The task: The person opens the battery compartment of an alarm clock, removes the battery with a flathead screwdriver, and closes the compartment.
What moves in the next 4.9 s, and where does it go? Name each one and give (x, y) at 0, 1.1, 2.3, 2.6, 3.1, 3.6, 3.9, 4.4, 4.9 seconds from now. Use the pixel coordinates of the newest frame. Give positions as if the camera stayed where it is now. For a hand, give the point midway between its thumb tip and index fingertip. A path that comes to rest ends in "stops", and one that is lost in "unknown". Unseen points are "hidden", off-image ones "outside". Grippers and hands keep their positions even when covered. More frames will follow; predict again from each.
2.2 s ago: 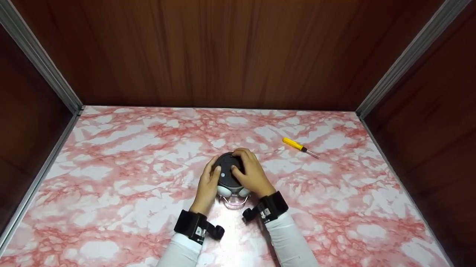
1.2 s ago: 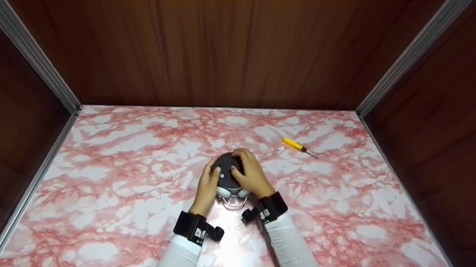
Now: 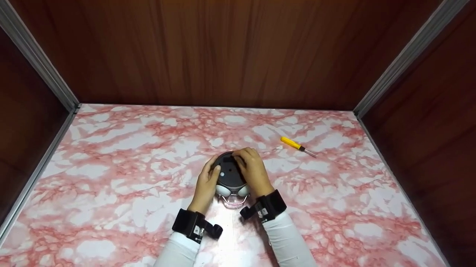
small black battery cover: (230, 159) (232, 156) (281, 151) (282, 153) stops
right hand: (237, 153) (242, 152) (288, 145) (289, 147) (289, 147) (289, 147) (289, 148) (289, 148) (291, 142)

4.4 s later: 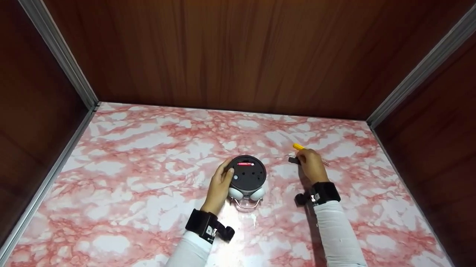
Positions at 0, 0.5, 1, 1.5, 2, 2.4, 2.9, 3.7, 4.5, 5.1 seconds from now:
yellow-handled screwdriver: (301, 148) (301, 148) (299, 147) (296, 148) (297, 148) (298, 148) (306, 138) hidden (281, 146) (269, 151)
right hand: (301, 154) (304, 148) (302, 142) (295, 150) (299, 146) (299, 149) (304, 137) (308, 125) (308, 131) (294, 138)

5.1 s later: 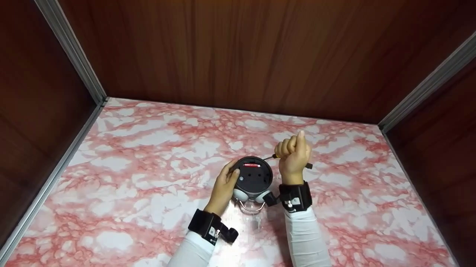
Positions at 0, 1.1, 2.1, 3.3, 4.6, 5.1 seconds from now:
yellow-handled screwdriver: (278, 155) (271, 157) (263, 159) (277, 158) (278, 158) (270, 157)
right hand: (303, 141) (288, 142) (272, 146) (303, 142) (304, 143) (298, 142)

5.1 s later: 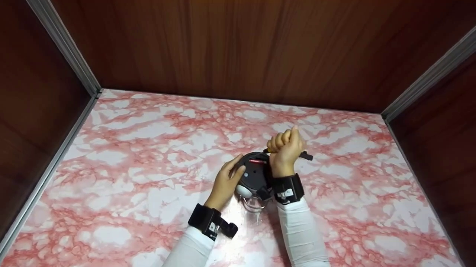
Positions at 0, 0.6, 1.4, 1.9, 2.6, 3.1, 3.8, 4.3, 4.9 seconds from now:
yellow-handled screwdriver: (269, 150) (278, 151) (274, 153) (276, 154) (288, 153) (286, 149) (291, 149) (292, 149) (298, 147)
right hand: (298, 134) (298, 132) (290, 133) (294, 134) (315, 137) (315, 134) (320, 135) (322, 134) (330, 134)

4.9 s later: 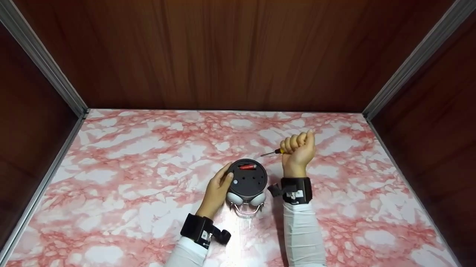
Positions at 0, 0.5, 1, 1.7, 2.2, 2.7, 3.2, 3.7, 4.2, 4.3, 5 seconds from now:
yellow-handled screwdriver: (282, 151) (295, 143) (301, 144) (308, 146) (303, 145) (299, 145) (298, 146) (299, 147) stops
right hand: (311, 136) (318, 131) (295, 134) (296, 138) (297, 142) (298, 143) (298, 144) stops

